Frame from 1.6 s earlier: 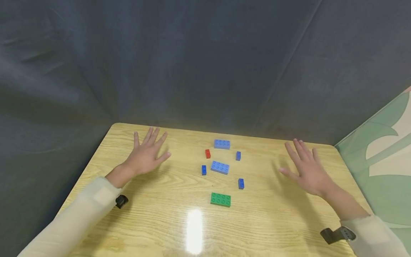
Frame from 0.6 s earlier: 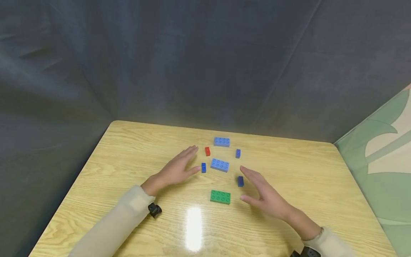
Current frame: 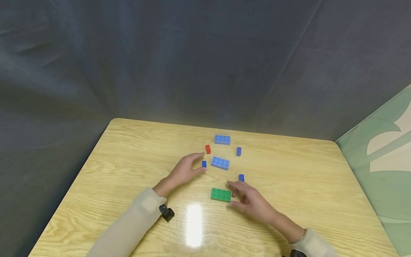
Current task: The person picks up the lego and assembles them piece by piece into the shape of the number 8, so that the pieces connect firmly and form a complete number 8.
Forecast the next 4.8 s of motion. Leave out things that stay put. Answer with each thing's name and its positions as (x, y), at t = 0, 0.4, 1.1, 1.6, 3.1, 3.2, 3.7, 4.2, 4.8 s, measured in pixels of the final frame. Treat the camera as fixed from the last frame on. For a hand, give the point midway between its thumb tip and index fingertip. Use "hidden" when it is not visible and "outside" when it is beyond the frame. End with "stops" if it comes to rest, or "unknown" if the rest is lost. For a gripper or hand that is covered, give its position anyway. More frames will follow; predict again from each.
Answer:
small dark blue lego brick: (204, 164) (204, 164) (204, 165) (207, 172) (213, 188) stops
left hand: (210, 161) (211, 164) (211, 165) (214, 172) (220, 190) stops

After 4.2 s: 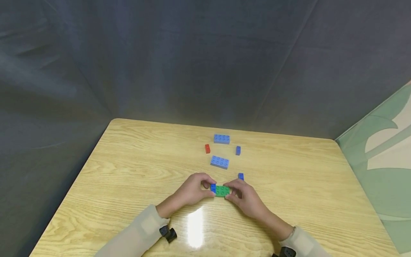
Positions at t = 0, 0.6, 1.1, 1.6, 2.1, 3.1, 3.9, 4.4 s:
right hand: (229, 192) (228, 192) (228, 192) (228, 192) (229, 193) (238, 181) (244, 176) (244, 178)

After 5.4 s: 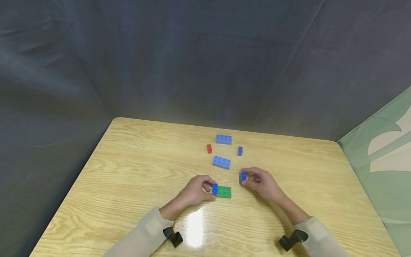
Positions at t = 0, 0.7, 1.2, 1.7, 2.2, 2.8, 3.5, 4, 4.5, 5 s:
small dark blue lego brick: (243, 176) (241, 180) (234, 186) (231, 189) stops
right hand: (247, 177) (244, 181) (237, 187) (234, 191) (233, 191) (233, 192) (232, 194) (231, 191) (237, 173) (233, 163)

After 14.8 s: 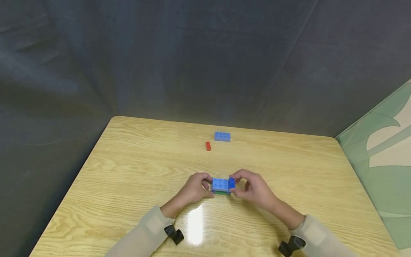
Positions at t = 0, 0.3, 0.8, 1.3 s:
left hand: (219, 189) (219, 189) (216, 185) (213, 150)

